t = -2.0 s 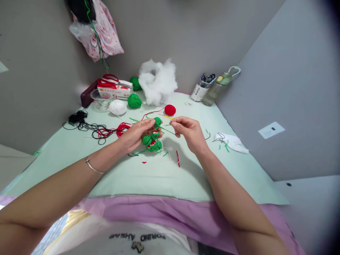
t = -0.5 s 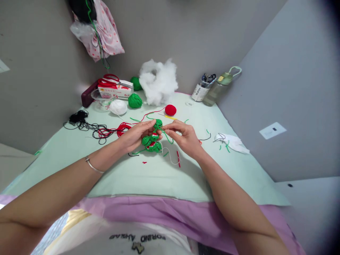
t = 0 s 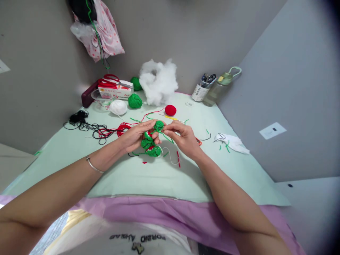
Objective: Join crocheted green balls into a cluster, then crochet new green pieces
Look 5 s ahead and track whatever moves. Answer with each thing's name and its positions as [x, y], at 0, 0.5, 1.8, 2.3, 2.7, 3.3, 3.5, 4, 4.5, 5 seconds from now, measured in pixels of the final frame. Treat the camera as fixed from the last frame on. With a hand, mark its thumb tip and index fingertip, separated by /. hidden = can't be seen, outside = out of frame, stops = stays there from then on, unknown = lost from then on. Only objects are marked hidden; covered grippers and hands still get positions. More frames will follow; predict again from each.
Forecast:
green crocheted ball cluster with red and white trim: [152, 140] [152, 140] [155, 148] [151, 142] [152, 141] [152, 139] [153, 141] stops
left hand: [158, 122]/[165, 125] [159, 123]/[161, 128] [166, 136]/[164, 135] [160, 126]/[160, 129] [159, 124]/[159, 128] [160, 126]/[158, 125] [163, 131]/[159, 127] [160, 128]/[157, 124] [162, 133]/[159, 126] [163, 135]/[158, 127]
right hand: [164, 130]/[163, 133] [164, 130]/[166, 131] [168, 123]/[169, 131] [172, 122]/[172, 124] [166, 131]/[164, 133] [168, 133]/[165, 136] [166, 133]/[164, 136] [165, 131]/[163, 131] [162, 133]/[164, 134] [162, 134]/[164, 134]

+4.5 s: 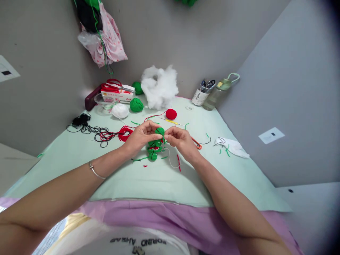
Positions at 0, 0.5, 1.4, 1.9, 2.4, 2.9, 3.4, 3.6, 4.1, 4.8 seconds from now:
green crocheted ball cluster with red and white trim: [156, 145] [156, 145] [156, 145] [155, 131] [159, 137] [161, 138] [159, 136] [160, 139] stops
left hand: [163, 136]/[160, 130] [164, 139]/[159, 131] [164, 139]/[160, 133] [159, 133]/[156, 127] [161, 147]/[162, 140] [161, 149]/[163, 143] [163, 141]/[165, 138] [165, 140]/[166, 140] stops
right hand: [163, 136]/[165, 138] [163, 138]/[165, 138] [164, 139]/[163, 135] [172, 131]/[170, 129] [172, 132]/[168, 131] [166, 142]/[164, 142] [164, 137]/[164, 136] [165, 136]/[165, 136] [173, 125]/[174, 128] [178, 123]/[179, 127]

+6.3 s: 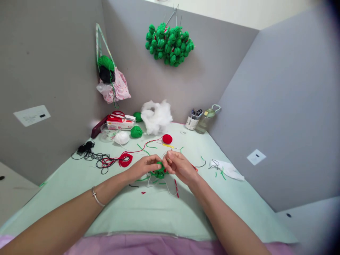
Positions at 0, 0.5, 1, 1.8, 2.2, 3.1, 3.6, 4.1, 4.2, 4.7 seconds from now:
left hand: [162, 166]/[162, 166] [162, 167]/[161, 163] [162, 161]/[162, 168] [158, 159]/[155, 160] [157, 160]/[157, 162] [159, 160]/[158, 164] [160, 161]/[159, 164] [157, 157]/[154, 160] [158, 158]/[155, 161] [160, 161]/[151, 163]
right hand: [168, 150]/[170, 162] [173, 147]/[175, 153] [159, 162]/[156, 160] [156, 164]/[154, 167] [159, 158]/[159, 161] [158, 165]/[157, 164] [162, 162]/[161, 165] [163, 165]/[162, 165] [162, 165]/[163, 166] [160, 166]/[161, 169]

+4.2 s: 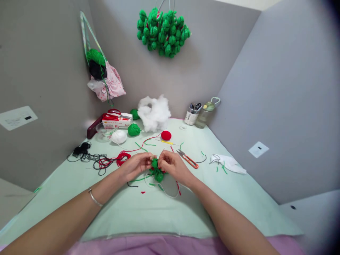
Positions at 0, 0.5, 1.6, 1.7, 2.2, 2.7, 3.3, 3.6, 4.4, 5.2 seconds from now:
green crocheted ball cluster with red and white trim: [157, 170] [161, 173] [159, 167] [159, 167] [158, 164] [157, 167] [157, 168] [155, 163] [160, 159] [156, 158]
orange thread snips: [189, 160] [189, 160] [181, 152] [181, 152] [172, 147] [166, 158] [161, 156] [169, 156] [192, 159] [192, 159]
left hand: [156, 156]/[154, 160] [158, 160]/[149, 162] [155, 154]/[152, 157] [155, 153]/[151, 156] [152, 150]/[149, 150] [154, 153]/[153, 154] [153, 152]/[154, 153] [147, 148]/[150, 148] [154, 154]/[152, 147] [152, 149]/[158, 152]
right hand: [161, 164]/[162, 165] [159, 165]/[160, 168] [187, 155]/[183, 157] [189, 155]/[184, 157] [172, 148]/[172, 156] [158, 160]/[163, 164] [163, 156]/[167, 160] [174, 154]/[171, 149] [163, 152]/[161, 157] [164, 152]/[164, 153]

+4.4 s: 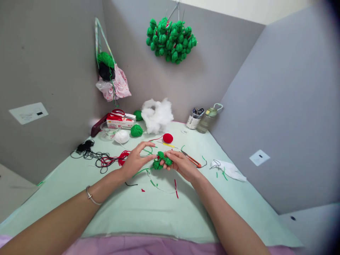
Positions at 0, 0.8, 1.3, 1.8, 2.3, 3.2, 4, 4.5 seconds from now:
green crocheted ball cluster with red and white trim: [161, 161] [158, 160] [162, 163] [182, 155] [169, 157] [168, 156] [170, 155] [174, 156]
left hand: [156, 156]/[155, 149] [154, 151]/[160, 154] [160, 161]/[164, 160] [162, 163]/[163, 154] [164, 165]/[164, 161] [164, 168]/[165, 161] [166, 170]/[166, 162] [165, 166]/[167, 165]
right hand: [165, 154]/[163, 158] [166, 154]/[166, 155] [166, 155]/[166, 156] [186, 141]/[186, 144] [175, 146]/[175, 148] [179, 143]/[178, 145] stops

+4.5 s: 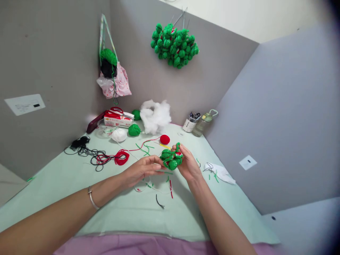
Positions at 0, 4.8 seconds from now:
left hand: [163, 166]/[165, 165] [158, 160]/[156, 163]

